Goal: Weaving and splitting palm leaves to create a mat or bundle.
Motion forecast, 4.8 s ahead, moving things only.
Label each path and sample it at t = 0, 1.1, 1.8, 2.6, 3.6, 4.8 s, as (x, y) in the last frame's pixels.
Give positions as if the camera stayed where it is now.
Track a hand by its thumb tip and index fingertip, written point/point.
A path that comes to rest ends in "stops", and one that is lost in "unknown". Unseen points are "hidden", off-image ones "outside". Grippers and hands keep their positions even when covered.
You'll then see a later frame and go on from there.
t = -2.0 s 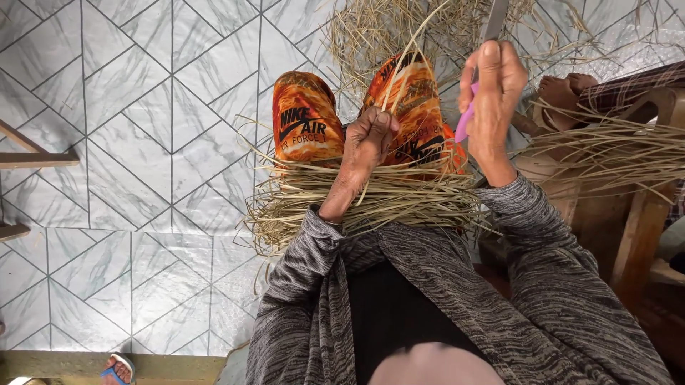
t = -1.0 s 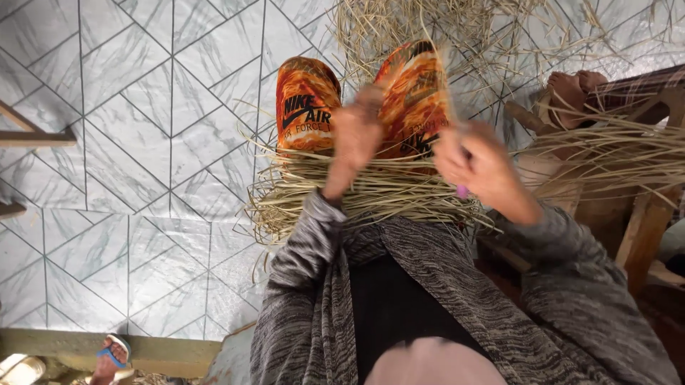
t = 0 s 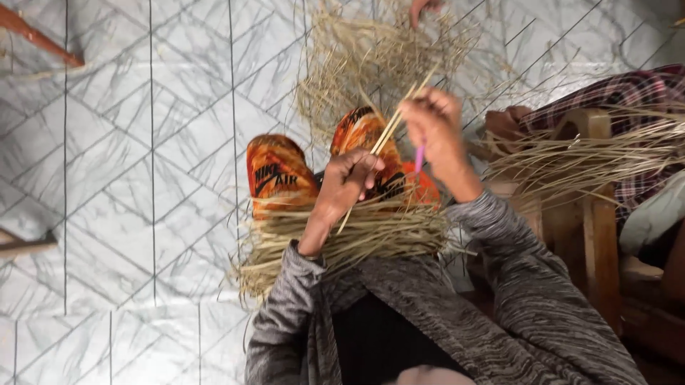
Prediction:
knife with pink handle: (422, 139) (399, 133) (444, 123) (469, 143) (509, 143) (516, 155)
long pale split palm strips: (385, 134) (368, 149) (372, 143) (353, 153) (355, 147) (361, 153)
left hand: (367, 160)/(381, 166) (362, 159)/(376, 160) (353, 158)/(362, 145) (324, 163)/(329, 156) (295, 167)/(303, 166) (274, 170)/(280, 159)
right hand: (401, 103)/(409, 109) (369, 140)/(369, 146) (414, 120)/(407, 124) (468, 125)/(458, 127) (514, 120)/(504, 121) (517, 129)/(512, 133)

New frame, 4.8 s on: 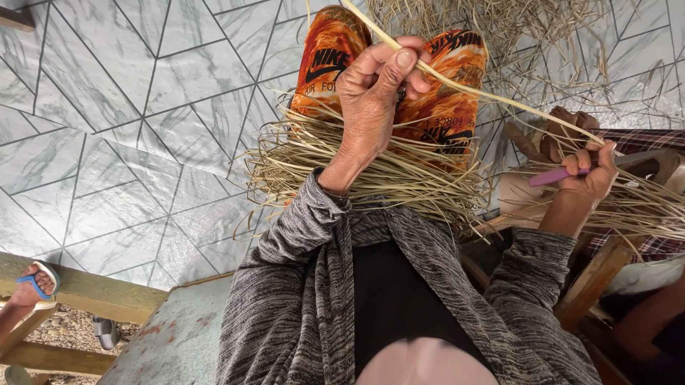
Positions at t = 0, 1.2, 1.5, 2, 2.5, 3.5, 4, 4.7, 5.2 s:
knife with pink handle: (594, 168) (560, 80) (554, 86) (559, 91) (556, 95) (631, 108) (628, 146) (546, 201) (497, 187)
long pale split palm strips: (460, 88) (498, 109) (497, 114) (500, 114) (495, 119) (498, 123) (489, 150) (401, 205) hidden
left hand: (408, 57)/(419, 45) (483, 118)/(493, 105) (488, 125)/(497, 114) (487, 115)/(497, 121) (488, 126)/(496, 112) (362, 141)/(366, 146) (352, 168)/(359, 161) (299, 185)/(304, 181) (285, 184)/(290, 178)
right hand: (617, 142)/(607, 143) (509, 85)/(514, 79) (502, 89)/(503, 91) (509, 93)/(519, 88) (507, 93)/(524, 84) (654, 71)/(647, 88) (644, 116)/(631, 120) (528, 215)/(529, 211) (509, 119)/(502, 132)

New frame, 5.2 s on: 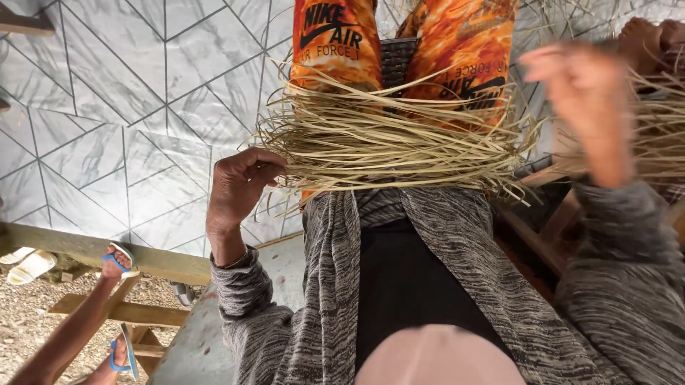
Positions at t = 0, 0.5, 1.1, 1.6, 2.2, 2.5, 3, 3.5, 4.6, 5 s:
knife with pink handle: (530, 144) (447, 134) (419, 140) (415, 140) (435, 1) (383, 7) (381, 55) hidden hidden (397, 32)
small bunch of pale palm strips: hidden hidden (326, 112) (329, 116) (355, 78) (328, 63) (321, 79) (305, 83) (306, 97) (271, 114)
left hand: (282, 168)/(285, 163) (258, 107)/(268, 111) (283, 61)/(284, 90) (290, 67)/(285, 84) (262, 55)/(273, 75) (254, 59)/(276, 74) (254, 62)/(274, 65) (246, 46)/(249, 53) (259, 29)/(262, 42) (239, 50)/(242, 63)
right hand: (544, 57)/(537, 74) (387, 138)/(391, 128) (383, 144)/(384, 132) (381, 141)/(381, 127) outside/(391, 5) (365, 16)/(359, 29) (380, 69)/(399, 74) (355, 68)/(376, 85) (273, 67)/(284, 73) (310, 53)/(312, 56)

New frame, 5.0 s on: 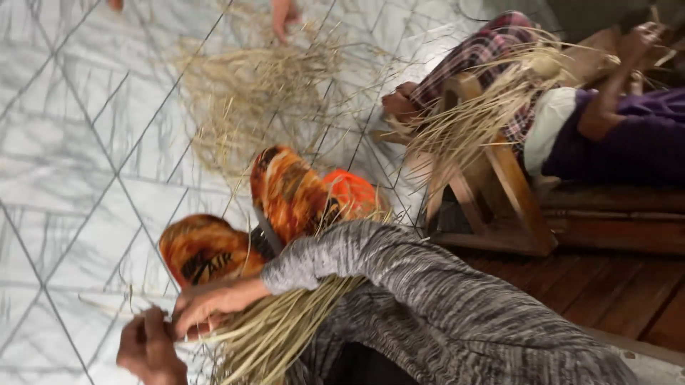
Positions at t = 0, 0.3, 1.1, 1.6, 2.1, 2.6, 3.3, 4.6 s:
small bunch of pale palm strips: (198, 340) (211, 318) (204, 257) (186, 285) (188, 288) (194, 285) (201, 277) (244, 214)
single thin palm strand: hidden hidden hidden hidden hidden (205, 349) (190, 331) (152, 366)
left hand: (153, 310)/(159, 316) (170, 296)/(177, 291) (204, 279)/(207, 276) (202, 310)/(207, 308) (185, 317)/(188, 317) (207, 343)/(213, 344) (166, 351)/(173, 345) outside
right hand: (202, 284)/(208, 281) (216, 287)/(228, 291) (185, 255)/(191, 259) (174, 294)/(183, 295) (176, 297)/(182, 298) (185, 295)/(185, 294) (193, 286)/(193, 286) (217, 209)/(219, 215)

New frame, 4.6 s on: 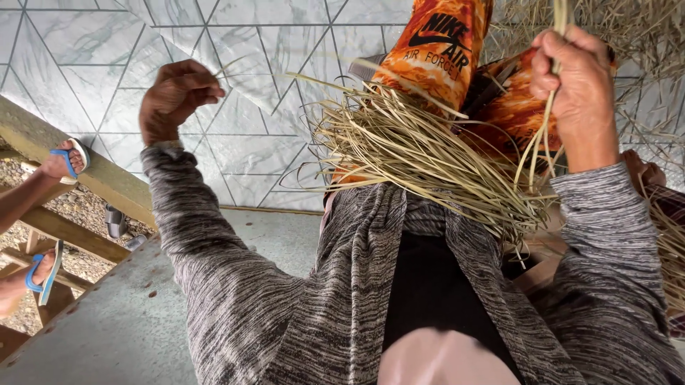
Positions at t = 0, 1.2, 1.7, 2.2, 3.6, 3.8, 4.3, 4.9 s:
small bunch of pale palm strips: (555, 75) hidden hidden hidden (554, 84) (546, 84) (555, 63) (579, 73)

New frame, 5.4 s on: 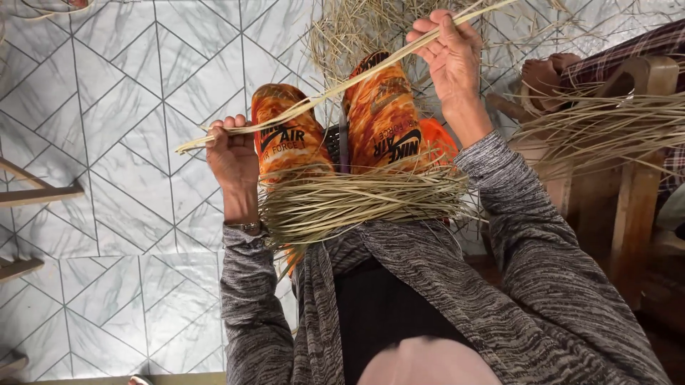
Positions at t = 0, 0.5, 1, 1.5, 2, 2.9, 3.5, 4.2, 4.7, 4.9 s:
small bunch of pale palm strips: (348, 83) (341, 108) (378, 105) (384, 96) (400, 84) (340, 123) (338, 127) (324, 125) (304, 132) (303, 134)
left hand: (221, 125)/(222, 129) (229, 133)/(231, 133) (337, 128)/(323, 113) (362, 125)/(372, 137) (359, 130)/(366, 144) (332, 104)/(352, 92) (345, 117)/(356, 106) (323, 122)/(343, 130) (299, 127)/(316, 130) (299, 128)/(316, 130)
right hand: (444, 21)/(431, 18) (428, 25)/(418, 22) (416, 41)/(406, 39) (412, 47)/(398, 44) outside (336, 134)/(338, 154) (337, 115)/(333, 105) (328, 64)/(319, 74) (326, 140)/(327, 136) (323, 143)/(316, 123)

